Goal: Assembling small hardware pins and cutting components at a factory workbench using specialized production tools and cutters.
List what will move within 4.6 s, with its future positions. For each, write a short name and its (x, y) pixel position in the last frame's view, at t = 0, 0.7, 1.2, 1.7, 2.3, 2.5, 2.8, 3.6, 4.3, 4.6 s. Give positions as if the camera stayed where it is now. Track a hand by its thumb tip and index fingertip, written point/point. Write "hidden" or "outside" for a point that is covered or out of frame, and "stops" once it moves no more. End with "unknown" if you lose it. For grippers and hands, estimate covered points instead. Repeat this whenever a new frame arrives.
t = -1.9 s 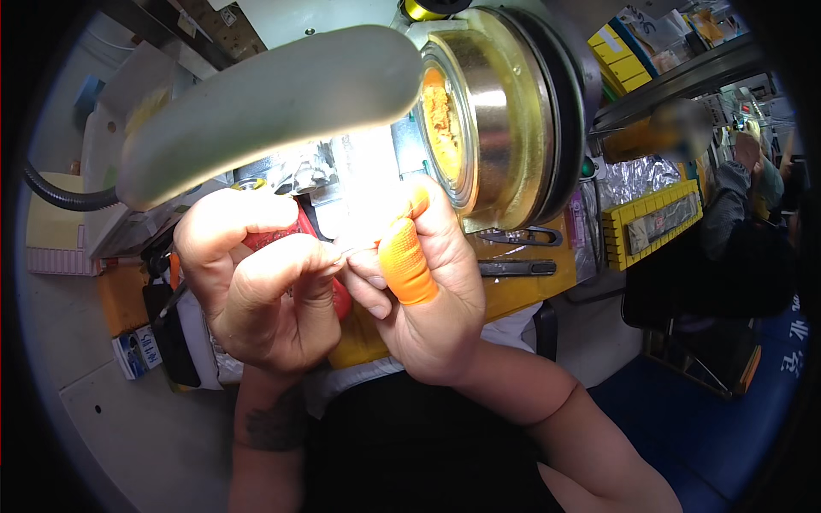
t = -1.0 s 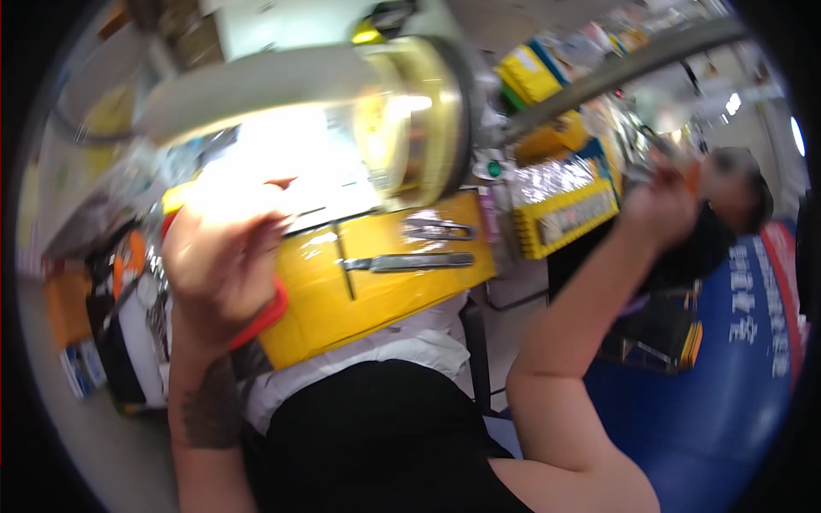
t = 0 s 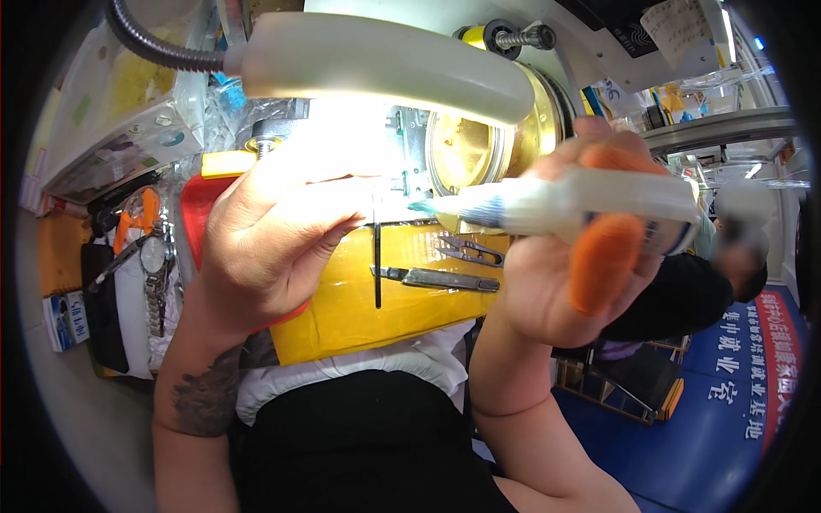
dark metal utility knife: (439, 278) (439, 278) (448, 277) (477, 285) (471, 317) (467, 323) (473, 328) (470, 316) stops
small white glue bottle: (577, 206) (643, 171) stops
left hand: (351, 213)/(358, 204) (316, 195)/(323, 191) (336, 195)/(342, 194) (335, 197)/(338, 188) (331, 192)/(337, 190) (332, 194)/(342, 189) (343, 194)/(338, 189) (335, 198)/(348, 198) stops
right hand: (599, 244)/(591, 137) (646, 164)/(650, 164) (483, 293)/(492, 274) (457, 293)/(474, 262) (454, 322)/(468, 304) (453, 324)/(466, 311) (460, 334)/(473, 322) (440, 327)/(467, 311) (433, 319)/(457, 306) (435, 316)/(460, 305)

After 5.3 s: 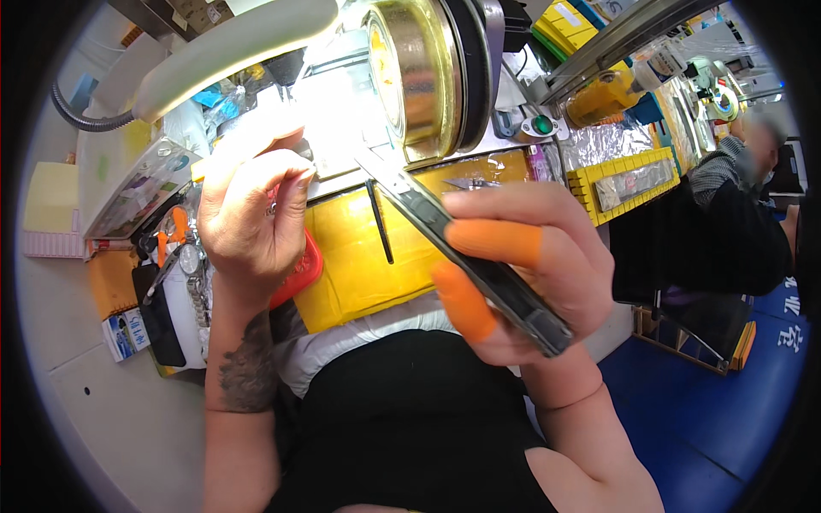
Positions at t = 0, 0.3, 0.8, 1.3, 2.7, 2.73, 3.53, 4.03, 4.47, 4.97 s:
dark metal utility knife: (462, 251) (442, 250) (503, 253) (464, 229) (480, 237) stops
left hand: (304, 168)/(302, 157) (300, 165)/(302, 157) (301, 168)/(301, 157) (287, 162)/(285, 151) (379, 219)/(371, 200) (423, 234)/(418, 198) (613, 178)/(644, 118) (641, 199)/(710, 117) (623, 199)/(677, 163) (616, 211)/(659, 183)
right hand: (444, 254)/(462, 225) (413, 254)/(435, 219) (498, 277)/(520, 250) (493, 247)/(495, 233) (606, 163)/(606, 165) (643, 182)/(640, 181) unknown

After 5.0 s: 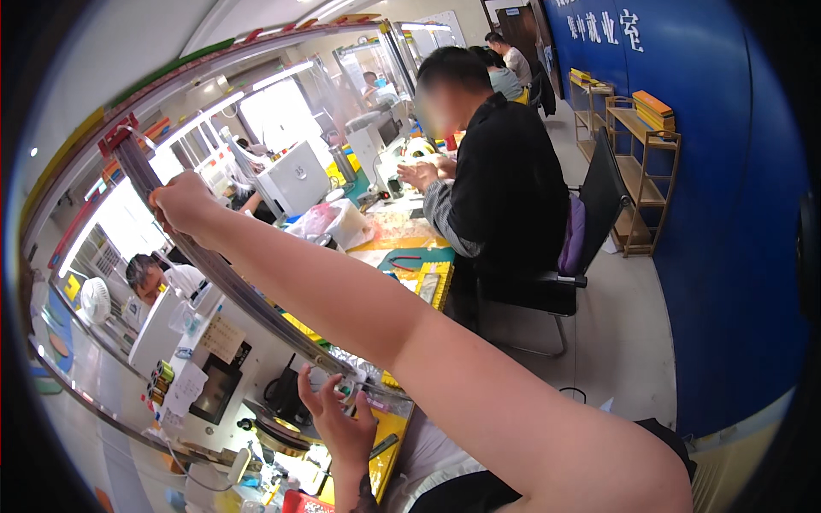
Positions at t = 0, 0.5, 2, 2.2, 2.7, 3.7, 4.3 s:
dark metal utility knife: (382, 446) (382, 446) (382, 446) (382, 446) (382, 446) (382, 446) (369, 472)
left hand: (358, 397)/(339, 378) (442, 430)/(438, 408) (433, 356)/(425, 321) (430, 349)/(418, 328) outside (240, 487)/(243, 492) outside
right hand: (154, 196)/(156, 207) (285, 233)/(284, 247) (442, 327)/(443, 323) (435, 327)/(448, 311) (290, 476)/(292, 473) (346, 481)/(340, 470) (370, 479)/(372, 471)

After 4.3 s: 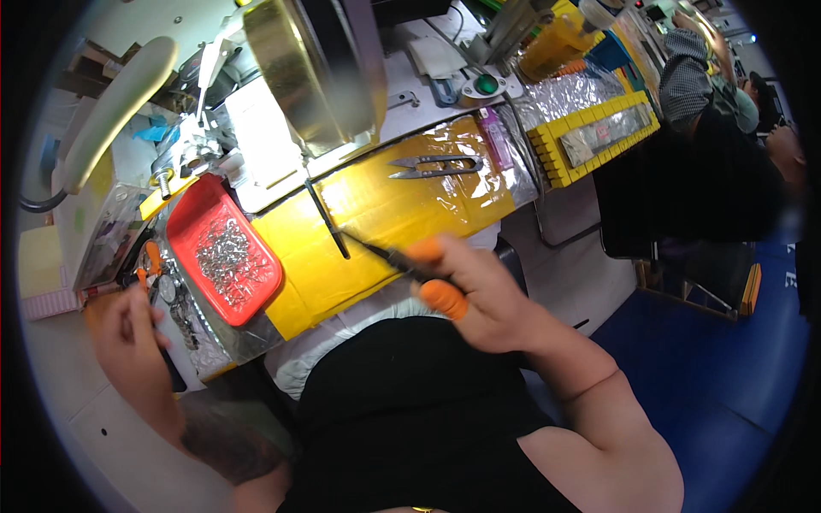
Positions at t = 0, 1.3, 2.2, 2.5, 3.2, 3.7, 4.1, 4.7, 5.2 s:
dark metal utility knife: (404, 263) (327, 294) (333, 305) (348, 305) stops
metal thread snips: (437, 165) (375, 259) (398, 275) (388, 284) (385, 285) (383, 285) (393, 274) (387, 285) (389, 286)
left hand: (142, 301)/(146, 291) (335, 305)/(331, 283) (341, 319)/(333, 296) (357, 318)/(346, 297) (351, 318)/(346, 293) (351, 317)/(340, 290) (353, 320)/(342, 294) (353, 316)/(343, 300) (356, 321)/(343, 303)
right hand: (413, 293)/(411, 264) (375, 281)/(385, 269) (392, 294)/(412, 280) (380, 301)/(402, 288) unknown

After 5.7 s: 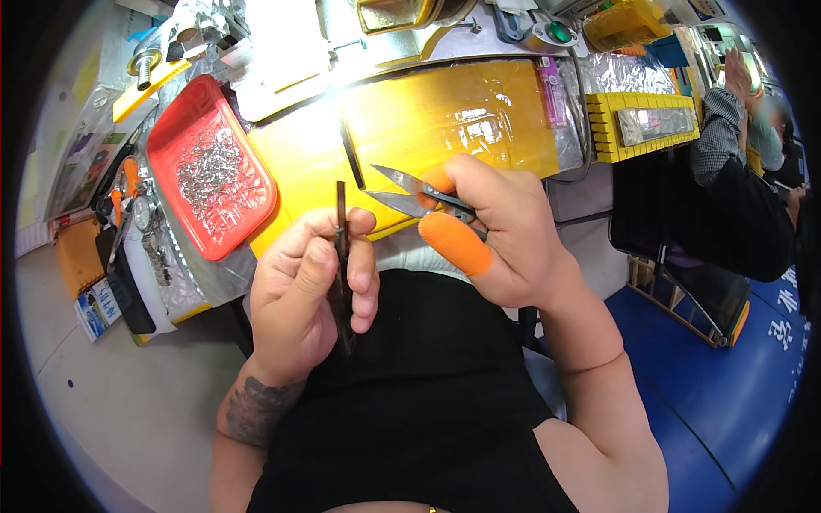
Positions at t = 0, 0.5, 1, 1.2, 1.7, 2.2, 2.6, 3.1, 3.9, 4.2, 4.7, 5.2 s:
dark metal utility knife: (343, 263) (351, 268) (312, 272) (288, 255) (254, 250) hidden hidden hidden (258, 295) (330, 243) (349, 254) (348, 245)
metal thread snips: (431, 201) (417, 210) (439, 200) (427, 227) (427, 245) (493, 135) (479, 113) (501, 102) stops
left hand: (311, 233)/(361, 218) (324, 244)/(378, 228) (270, 255)/(341, 220) (358, 256)/(350, 195) (332, 246)/(325, 252) unknown
right hand: (414, 231)/(436, 202) (408, 233)/(433, 211) (422, 233)/(447, 192) (416, 258)/(445, 211) (418, 273)/(448, 235) (482, 149)/(493, 113) (487, 128)/(494, 95) (491, 118)/(508, 86) (310, 319)/(304, 234) (361, 292)/(357, 264) (369, 287)/(368, 314) (369, 283)/(370, 288)

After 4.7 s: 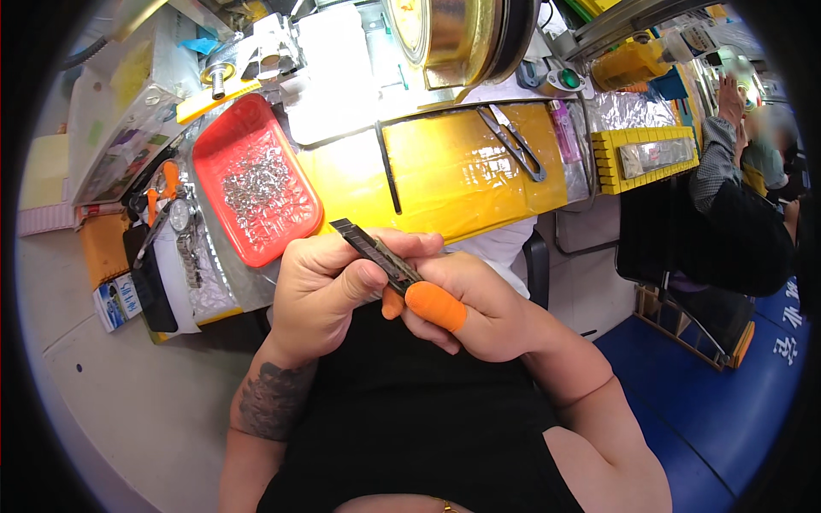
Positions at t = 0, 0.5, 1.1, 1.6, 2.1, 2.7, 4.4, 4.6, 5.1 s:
dark metal utility knife: (391, 267) (391, 258) (380, 261) (398, 271) (466, 273) (489, 256) (445, 241) (451, 241) (443, 251)
left hand: (377, 266)/(415, 242) (369, 256)/(405, 234) (359, 260)/(406, 244) (363, 242)/(396, 246) (462, 245)/(479, 244) (497, 245)/(514, 239) (446, 262)/(460, 221) (453, 259)/(460, 221) (439, 274)/(464, 240)
right hand: (408, 294)/(402, 321) (408, 292)/(405, 298) (388, 294)/(414, 325) (699, 213)/(716, 155) (663, 87)/(672, 83) (670, 98)/(676, 88) (520, 270)/(510, 253) (514, 272)/(518, 255) (514, 279)/(517, 272)

